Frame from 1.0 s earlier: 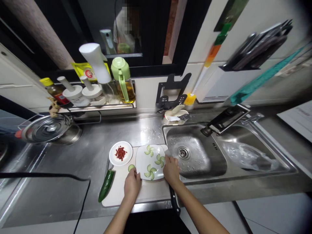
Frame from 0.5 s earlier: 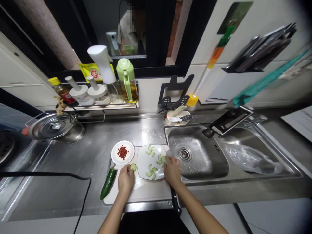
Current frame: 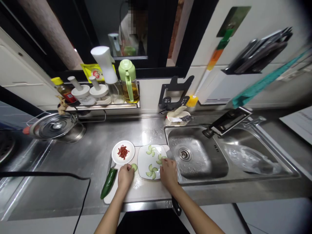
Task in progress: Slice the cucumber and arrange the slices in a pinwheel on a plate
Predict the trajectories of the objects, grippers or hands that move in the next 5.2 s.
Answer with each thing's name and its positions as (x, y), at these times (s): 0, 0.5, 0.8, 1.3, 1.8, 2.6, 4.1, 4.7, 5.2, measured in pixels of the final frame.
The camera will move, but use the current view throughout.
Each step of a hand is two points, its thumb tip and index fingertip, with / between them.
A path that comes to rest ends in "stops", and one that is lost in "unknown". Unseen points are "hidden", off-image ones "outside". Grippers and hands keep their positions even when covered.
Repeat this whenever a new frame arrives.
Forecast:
half-moon cucumber slice: (135, 167) (135, 167) (134, 168) (141, 168) (143, 168) (142, 160) stops
left hand: (132, 169)/(131, 167) (132, 168)/(132, 168) (134, 168)/(132, 169) (142, 167)/(140, 167) (143, 164)/(142, 164) (138, 161)/(139, 159) (138, 161)/(138, 159) (131, 169)/(130, 166) (132, 169)/(133, 168)
right hand: (163, 167)/(161, 160) (158, 169)/(156, 162) (153, 170)/(150, 165) (144, 166)/(142, 167) (147, 167)/(145, 168) (147, 156)/(147, 158) (151, 163)/(146, 160) (151, 168)/(148, 166) (149, 171)/(146, 169)

